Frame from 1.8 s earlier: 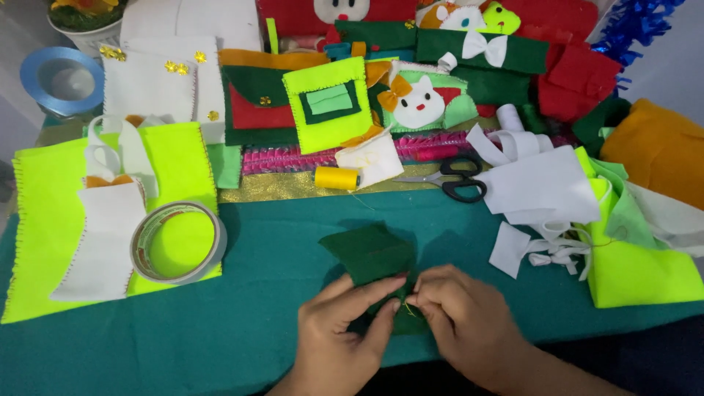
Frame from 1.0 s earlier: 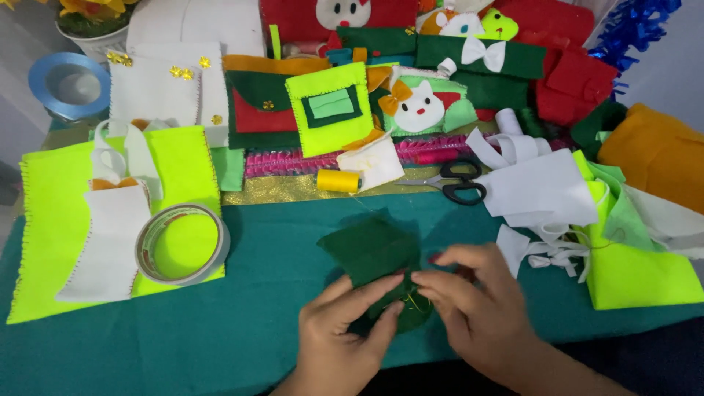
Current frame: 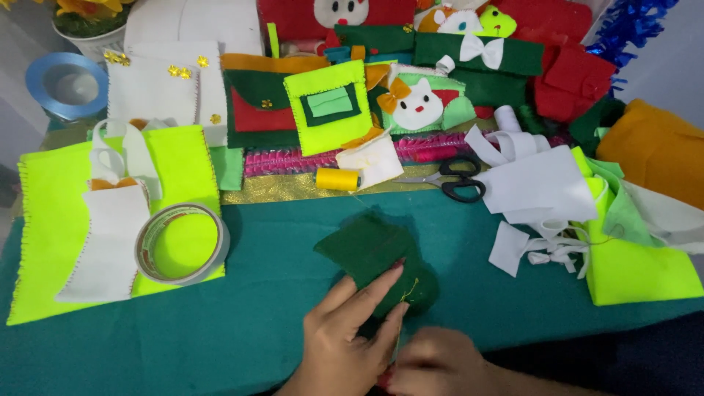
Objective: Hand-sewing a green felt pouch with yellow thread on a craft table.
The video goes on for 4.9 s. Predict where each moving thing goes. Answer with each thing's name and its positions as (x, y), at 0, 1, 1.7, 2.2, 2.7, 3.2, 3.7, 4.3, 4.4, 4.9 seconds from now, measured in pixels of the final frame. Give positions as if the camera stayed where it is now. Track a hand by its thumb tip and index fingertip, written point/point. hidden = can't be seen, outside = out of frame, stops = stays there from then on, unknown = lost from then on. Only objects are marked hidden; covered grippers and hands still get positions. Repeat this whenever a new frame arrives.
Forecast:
dark green felt pouch piece: (385, 267) (389, 263) (388, 255) (389, 256) (394, 266) (398, 268) (393, 262) (393, 257) stops
sewing needle with yellow thread: (396, 352) (413, 292) (403, 287) (404, 290) (405, 293) (402, 294) (411, 285) (388, 297) (388, 298) (390, 320)
left hand: (402, 305)/(399, 266) (393, 300)/(399, 264) (391, 299)/(395, 265) (392, 302)/(398, 267) (388, 296)/(393, 258) (396, 296)/(398, 258) (391, 291)/(389, 251) (399, 302)/(397, 259) (396, 301)/(396, 260) (402, 308)/(400, 261)
right hand: (397, 391)/(390, 375) (431, 307)/(413, 302) (422, 296)/(405, 284) (419, 297)/(405, 287) (421, 295)/(405, 288) (417, 300)/(404, 290) (425, 282)/(414, 276) (406, 300)/(400, 288) (397, 299)/(394, 292) (400, 300)/(399, 303)

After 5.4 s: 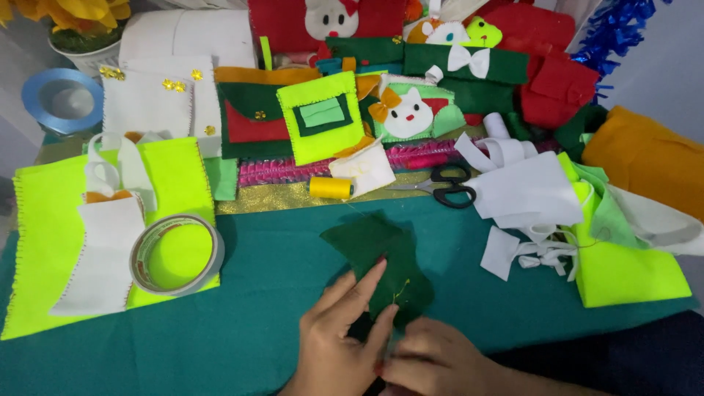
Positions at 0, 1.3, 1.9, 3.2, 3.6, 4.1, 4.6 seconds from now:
dark green felt pouch piece: (391, 266) (388, 272) (422, 307) (414, 305) (416, 307) (407, 302) (401, 296)
sewing needle with yellow thread: (387, 352) (429, 312) (438, 361) (405, 317) (406, 319) (404, 312) (403, 307)
left hand: (393, 304)/(385, 257) (384, 303)/(370, 260) (396, 324)/(405, 317) (391, 313)/(401, 294) (391, 312)/(408, 297) (397, 311)/(396, 287) (391, 306)/(395, 278)
right hand: (384, 385)/(372, 363) (458, 304)/(445, 304) (516, 337)/(507, 337) (413, 321)/(407, 323) (413, 318)/(403, 320) (414, 310)/(407, 315) (414, 303)/(416, 301)

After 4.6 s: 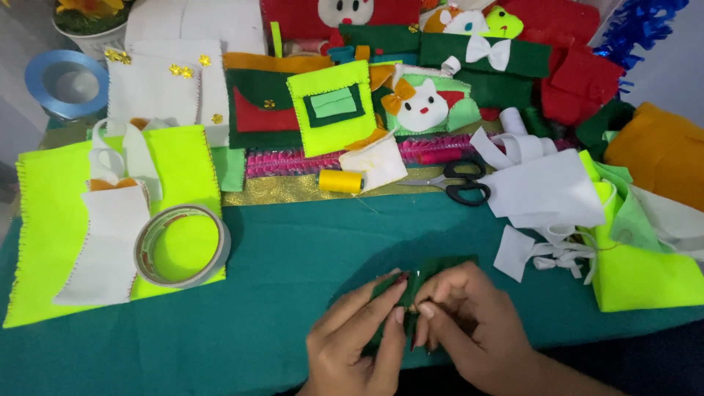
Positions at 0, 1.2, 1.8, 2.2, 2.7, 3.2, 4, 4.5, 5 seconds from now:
dark green felt pouch piece: (411, 297) (433, 340) (420, 326) (424, 326) (427, 323) (445, 319) (426, 317) stops
sewing needle with yellow thread: (412, 308) (431, 315) (420, 301) (421, 303) (432, 284) (467, 263) (462, 313) (420, 312) (419, 314)
left hand: (402, 307)/(406, 278) (419, 327)/(434, 293) (410, 315)/(406, 277) (411, 312)/(385, 266) (417, 316)/(400, 260) (414, 321)/(423, 312) (419, 316)/(412, 283) (418, 317)/(412, 292) (418, 318)/(418, 297)
right hand: (425, 304)/(426, 302) (428, 296)/(429, 316) (423, 304)/(424, 304) (425, 302)/(418, 294) (444, 279)/(436, 289) (487, 258)/(481, 247) (472, 300)/(454, 300) (429, 315)/(418, 316) (426, 314)/(420, 320)

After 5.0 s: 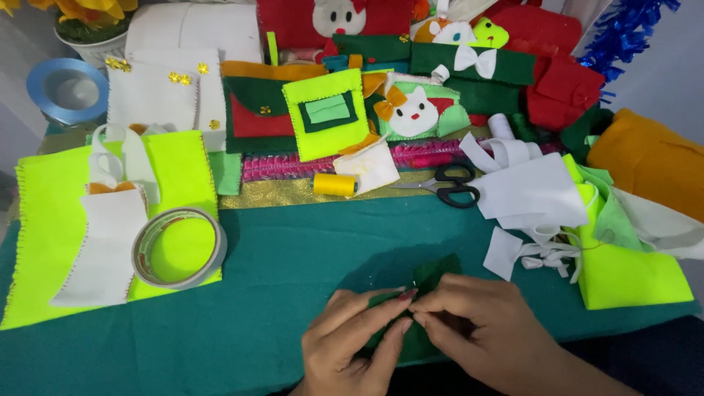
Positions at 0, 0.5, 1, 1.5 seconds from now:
sewing needle with yellow thread: (411, 314) (409, 306) (415, 301) (416, 293)
left hand: (409, 316)/(409, 296) (401, 312)/(396, 278) (410, 315)/(404, 281) (399, 307)/(392, 271)
right hand: (418, 314)/(412, 319) (422, 304)/(405, 299) (423, 304)/(419, 296) (425, 301)/(419, 304)

